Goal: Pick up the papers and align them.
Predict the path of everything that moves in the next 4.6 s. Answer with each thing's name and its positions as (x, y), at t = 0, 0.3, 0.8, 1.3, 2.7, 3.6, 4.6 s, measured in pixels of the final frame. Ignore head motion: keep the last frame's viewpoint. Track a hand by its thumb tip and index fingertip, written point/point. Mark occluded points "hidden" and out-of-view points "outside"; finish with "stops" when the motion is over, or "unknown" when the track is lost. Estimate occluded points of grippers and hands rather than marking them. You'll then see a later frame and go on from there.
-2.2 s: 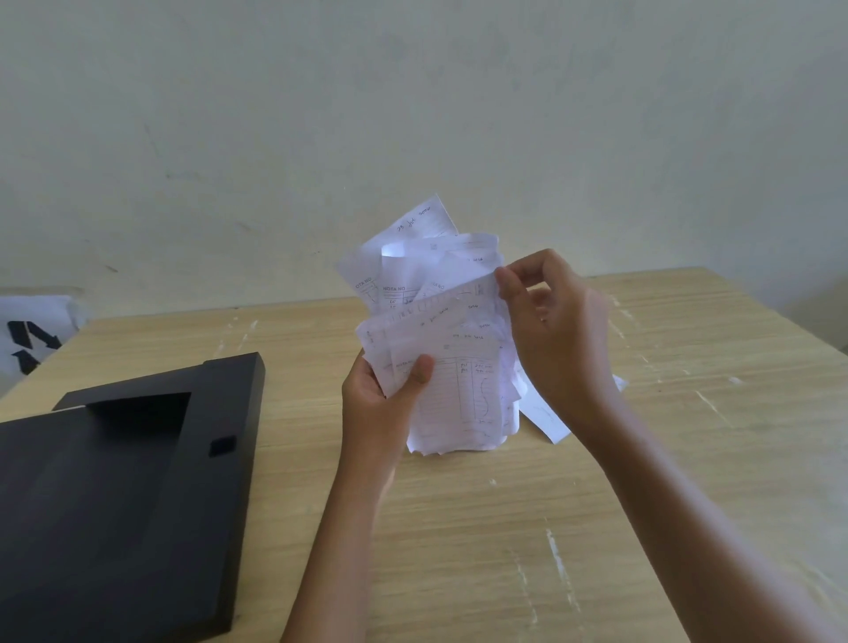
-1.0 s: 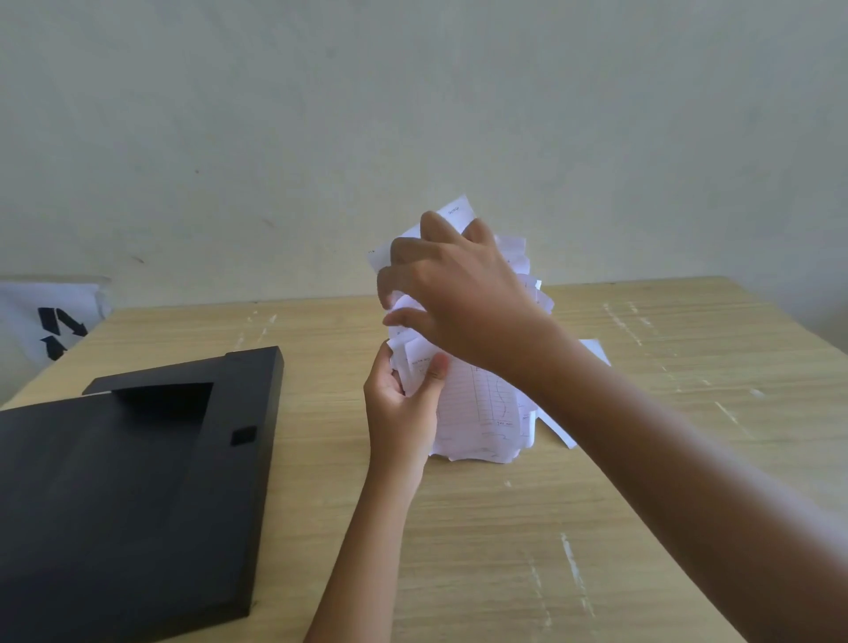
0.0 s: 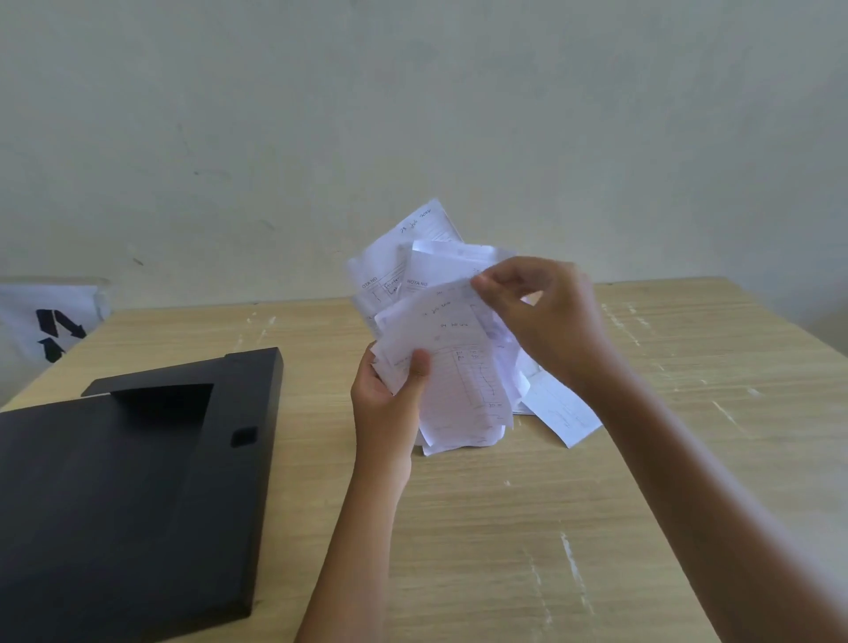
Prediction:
thick stack of white paper slips: (444, 338) (467, 342) (463, 345) (472, 342) (483, 380) (459, 411) (480, 416)
left hand: (424, 353)/(409, 337) (456, 362)/(438, 342) (449, 363)/(430, 340) (431, 256)/(376, 202) (439, 287)/(371, 224) (435, 395)/(416, 340) (417, 405)/(409, 390)
right hand: (478, 273)/(480, 284) (500, 315)/(482, 320) (462, 371)/(467, 364) (466, 382)/(468, 361) (489, 361)/(492, 353) (494, 371)/(470, 383) (498, 378)/(492, 367)

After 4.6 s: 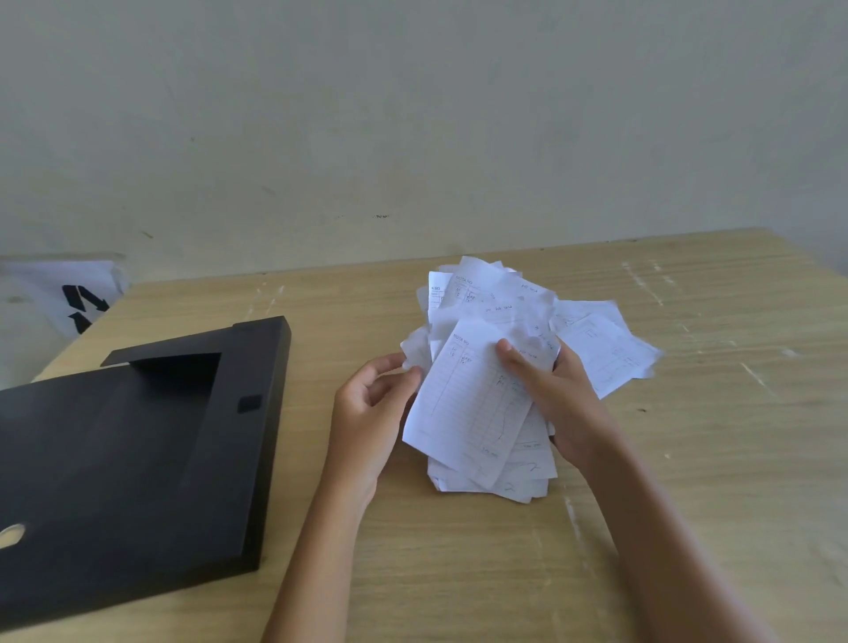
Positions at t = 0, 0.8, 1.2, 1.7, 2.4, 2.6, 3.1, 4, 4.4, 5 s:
thick stack of white paper slips: (484, 382) (476, 389) (464, 380) (425, 363) (441, 363) (445, 366) (458, 367) (467, 371) (459, 368) (446, 379)
left hand: (417, 371)/(410, 355) (432, 372)/(442, 375) (440, 370)/(423, 349) (394, 359)/(379, 347) (407, 359)/(385, 336) (406, 360)/(394, 337) (418, 367)/(409, 345) (452, 375)/(438, 356) (450, 372)/(439, 366) (414, 356)/(395, 328)
right hand: (502, 342)/(497, 331) (496, 338)/(492, 328) (530, 318)/(476, 328) (491, 362)/(481, 365) (515, 343)/(500, 326) (533, 347)/(505, 319) (526, 326)/(511, 314) (540, 305)/(534, 294) (486, 352)/(480, 339) (466, 364)/(466, 342)

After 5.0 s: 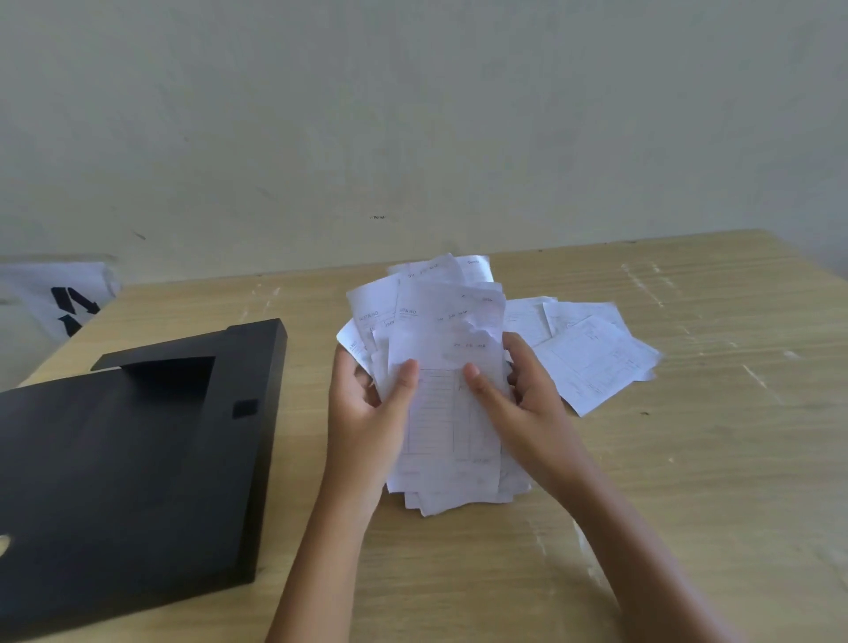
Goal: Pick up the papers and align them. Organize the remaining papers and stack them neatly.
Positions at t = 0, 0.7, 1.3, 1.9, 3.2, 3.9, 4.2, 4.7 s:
thick stack of white paper slips: (445, 382) (456, 331) (464, 356) (472, 376) (422, 422) stops
small pile of white paper slips: (583, 349) (583, 349) (583, 349) (583, 349) (583, 349) (609, 327) (610, 327) (619, 301)
left hand: (414, 360)/(395, 331) (445, 354)/(388, 300) (451, 403)/(455, 383) (455, 359)/(428, 284) (532, 350)/(514, 338) (569, 345)/(514, 324) (559, 338)/(532, 330) (586, 333)/(542, 296)
right hand: (468, 367)/(467, 345) (477, 361)/(509, 343) (460, 397)/(467, 372) (458, 395)/(461, 354) (637, 362)/(666, 373) (630, 359)/(624, 350) (618, 362)/(616, 341) (632, 365)/(615, 341)

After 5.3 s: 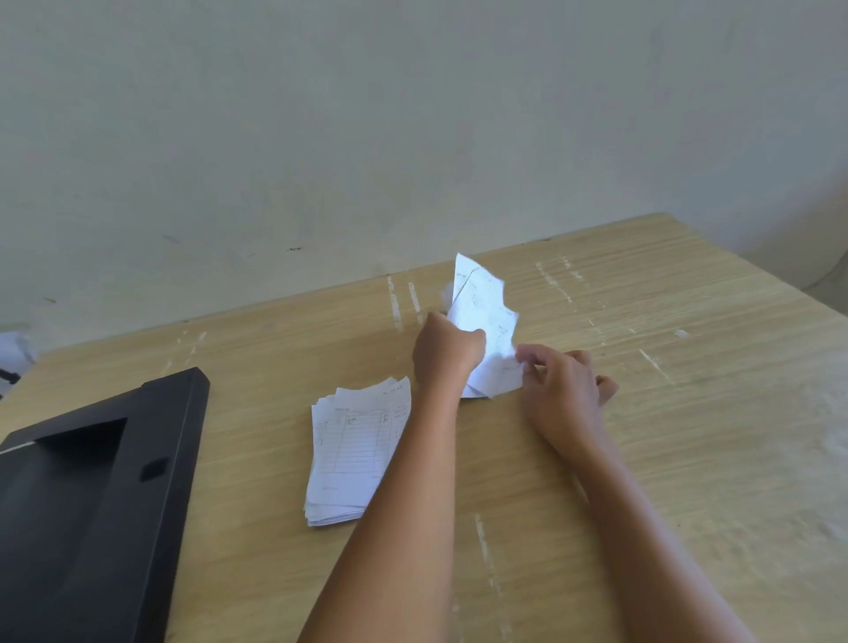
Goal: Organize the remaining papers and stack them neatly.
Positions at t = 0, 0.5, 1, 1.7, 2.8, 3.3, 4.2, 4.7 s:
thick stack of white paper slips: (356, 448) (356, 448) (379, 410) (365, 383) (391, 403) (389, 439) (423, 426) (405, 404)
small pile of white paper slips: (484, 325) (357, 431) hidden hidden hidden hidden hidden hidden
left hand: (475, 332)/(455, 334) (352, 420)/(318, 429) (353, 414)/(328, 428) (342, 414)/(313, 382) (355, 405)/(288, 334) (341, 445)/(349, 434) (419, 437)/(392, 363) (372, 388)/(358, 384)
right hand: (532, 363)/(517, 350) (431, 400)/(447, 441) (385, 427)/(409, 422) (363, 397)/(360, 397) (382, 427)/(380, 409) (402, 427)/(415, 356) (430, 437)/(415, 420) (427, 401)/(435, 383)

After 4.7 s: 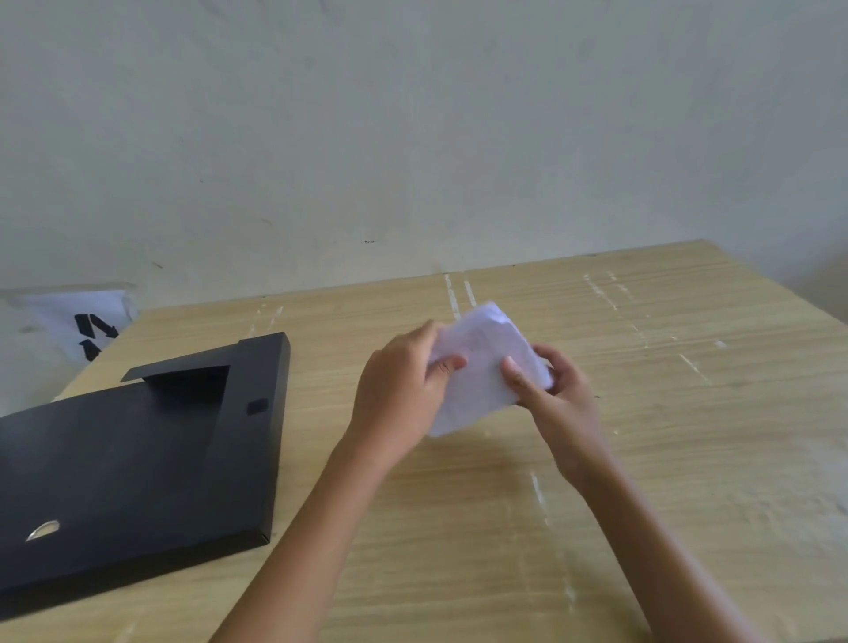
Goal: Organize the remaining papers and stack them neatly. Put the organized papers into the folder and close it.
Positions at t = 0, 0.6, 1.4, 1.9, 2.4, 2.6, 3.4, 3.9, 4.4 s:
thick stack of white paper slips: (480, 369) (452, 367) (112, 429) (156, 436) (180, 421) (172, 439) (163, 453) (108, 482) (108, 482)
black box file folder: (146, 461) (146, 461) (146, 461) (146, 461) (146, 461) (146, 461) (146, 461) (146, 461) (215, 417)
left hand: (457, 351)/(444, 347) (424, 386)/(423, 376) (107, 424)/(119, 420) (143, 430)/(144, 441) (184, 417)/(189, 418) (167, 435)/(164, 436) (166, 426)/(169, 439) outside outside
right hand: (503, 365)/(507, 354) (479, 380)/(468, 369) (234, 414)/(230, 414) (230, 474)/(231, 444) (230, 475)/(234, 444) (231, 475)/(233, 443) (220, 473)/(222, 442) (67, 580)/(64, 526) (134, 523)/(124, 502)

